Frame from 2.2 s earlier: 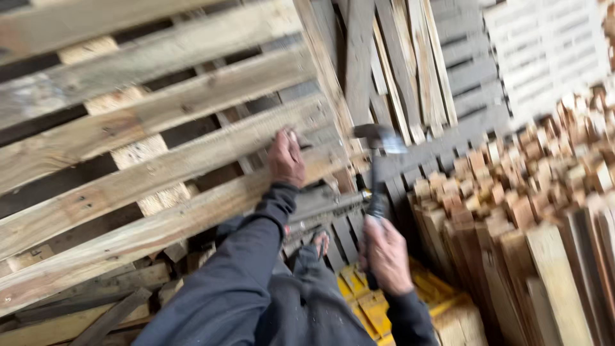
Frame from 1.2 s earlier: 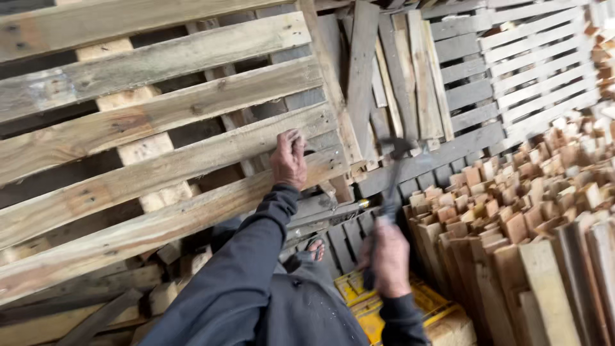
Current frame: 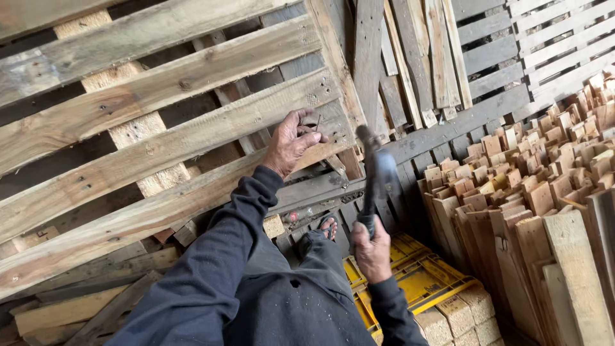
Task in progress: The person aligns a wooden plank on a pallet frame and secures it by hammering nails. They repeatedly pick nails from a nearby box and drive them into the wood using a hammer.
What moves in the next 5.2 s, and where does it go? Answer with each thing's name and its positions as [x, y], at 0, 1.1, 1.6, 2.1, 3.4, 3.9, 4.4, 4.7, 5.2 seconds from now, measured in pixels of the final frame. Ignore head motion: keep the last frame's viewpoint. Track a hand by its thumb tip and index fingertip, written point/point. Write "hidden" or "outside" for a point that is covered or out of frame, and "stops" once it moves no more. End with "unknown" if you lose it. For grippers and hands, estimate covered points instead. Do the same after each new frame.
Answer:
claw hammer: [371, 192] [379, 177] [408, 157] [459, 134] [201, 63] outside outside hidden hidden
handful of nails: [307, 126] hidden hidden hidden [140, 126] [70, 177] outside outside outside
left hand: [318, 132]/[319, 123] [328, 129]/[329, 119] [284, 120]/[280, 110] [285, 118]/[283, 109] [134, 118]/[147, 118] [46, 170]/[51, 160] outside outside outside
right hand: [357, 220]/[355, 223] [375, 220]/[371, 222] [410, 201]/[399, 205] [447, 198]/[436, 186] [224, 114]/[234, 97] [197, 48]/[194, 10] [153, 40]/[139, 18] outside outside

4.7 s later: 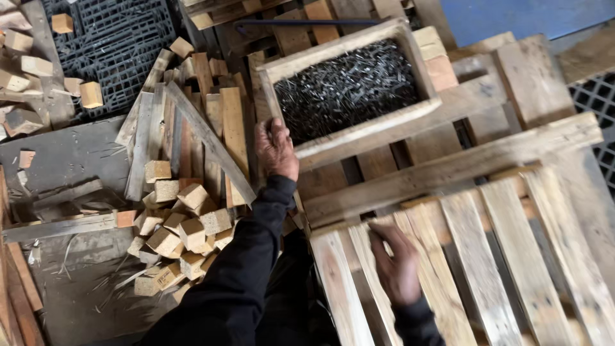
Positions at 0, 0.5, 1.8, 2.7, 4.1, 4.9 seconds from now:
claw hammer: hidden hidden hidden hidden outside [539, 284]
handful of nails: [328, 218] [277, 128] [351, 109] [312, 115] [468, 191] [482, 193]
left hand: [277, 120]/[282, 122] [282, 117]/[283, 115] [349, 77]/[356, 94] [296, 89]/[312, 105] [489, 197]/[488, 193] [505, 202]/[510, 196]
right hand: [375, 238]/[375, 227] [286, 102]/[292, 89] [348, 114]/[351, 100] [337, 116]/[342, 112] outside [503, 303]/[489, 299]

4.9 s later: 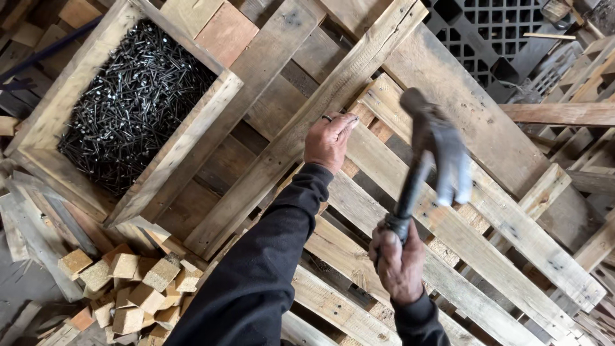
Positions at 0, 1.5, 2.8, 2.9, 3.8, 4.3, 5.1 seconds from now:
claw hammer: [411, 187] [379, 206] [381, 197] [381, 198] [384, 200] [416, 166] [419, 160]
handful of nails: [330, 121] [300, 130] [318, 117] [319, 115] [327, 114] stops
left hand: [354, 118]/[356, 109] [329, 126]/[325, 129] [339, 104]/[337, 107] [349, 106]/[348, 105] [354, 109]/[353, 102] stops
right hand: [385, 227]/[380, 224] [375, 237]/[368, 243] [374, 228]/[366, 237] [376, 231]/[368, 240] [379, 230]/[376, 238] [402, 215]/[391, 207] [415, 206]/[408, 214]

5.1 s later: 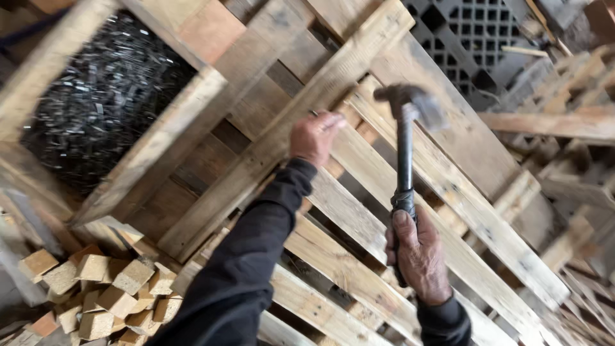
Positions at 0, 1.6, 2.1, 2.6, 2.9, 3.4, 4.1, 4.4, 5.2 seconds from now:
claw hammer: [405, 168] [449, 146] [429, 160] [375, 185] [369, 208] [372, 225] [374, 222] [366, 213] [453, 215]
handful of nails: [315, 116] [291, 128] [290, 135] [294, 162] [316, 161] [308, 175] [300, 142] [309, 137] hidden
left hand: [344, 116]/[342, 111] [306, 125]/[296, 120] [290, 113]/[296, 116] [290, 132]/[295, 133] [318, 139]/[325, 142] [310, 144]/[318, 152] [316, 138]/[319, 135] [334, 129]/[333, 125] [277, 95]/[286, 106]
right hand: [401, 214]/[393, 221] [434, 212]/[415, 227] [420, 208]/[404, 210] [369, 229]/[360, 237] [365, 241]/[359, 247] [362, 253]/[356, 259] [365, 258]/[357, 262] [358, 249]/[353, 254] [397, 236]/[387, 226]

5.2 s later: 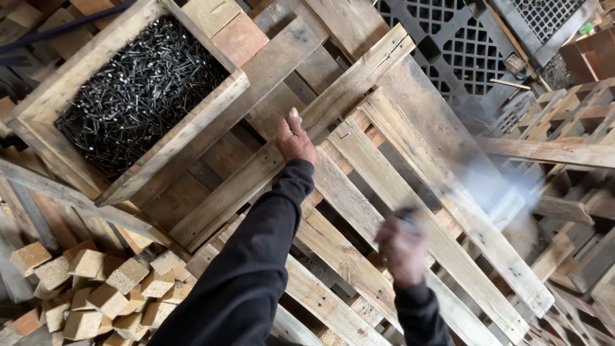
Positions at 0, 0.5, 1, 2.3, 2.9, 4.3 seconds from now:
claw hammer: [447, 207] [467, 224] [380, 203] [410, 222] [383, 206] [404, 219]
left hand: [295, 100]/[300, 111] [299, 109]/[295, 114] [300, 105]/[299, 101] [367, 153]/[365, 148] [312, 118]/[317, 111] [319, 121]/[316, 124]
right hand: [399, 225]/[389, 218] [405, 215]/[393, 217] [374, 224]/[372, 222] [389, 255]/[382, 248] [404, 244]/[397, 246] [413, 241]/[405, 246]

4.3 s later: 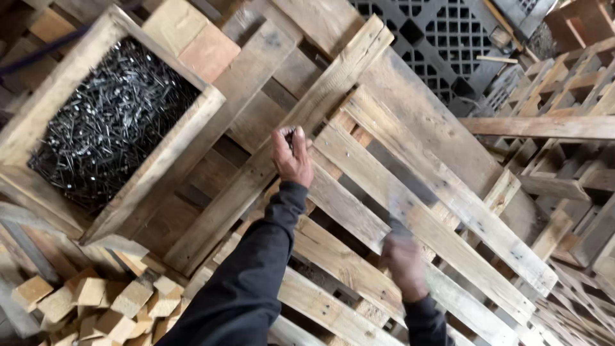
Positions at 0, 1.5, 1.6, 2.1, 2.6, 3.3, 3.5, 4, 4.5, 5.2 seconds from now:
claw hammer: [397, 216] [345, 210] [368, 202] [346, 228] [315, 264] [505, 326] [458, 268] [369, 237] [341, 229] [347, 233]
handful of nails: [291, 140] [285, 158] [285, 156] [262, 172] [254, 183] [264, 166] [266, 165] [269, 165] [266, 168] [274, 169]
left hand: [299, 127]/[297, 130] [312, 157]/[312, 152] [308, 156]/[308, 151] [292, 172]/[288, 169] [279, 185]/[278, 185] [294, 166]/[289, 166] [293, 164]/[291, 166] [294, 168]/[289, 168] [269, 163]/[274, 158] [295, 171]/[297, 163]
right hand: [408, 239]/[400, 243] [350, 241]/[348, 250] [365, 249]/[360, 250] [343, 264]/[336, 267] [306, 296]/[304, 303] outside/[420, 305] [374, 247]/[360, 250] [333, 236]/[324, 248] [331, 244]/[342, 235] [341, 268]/[337, 268]

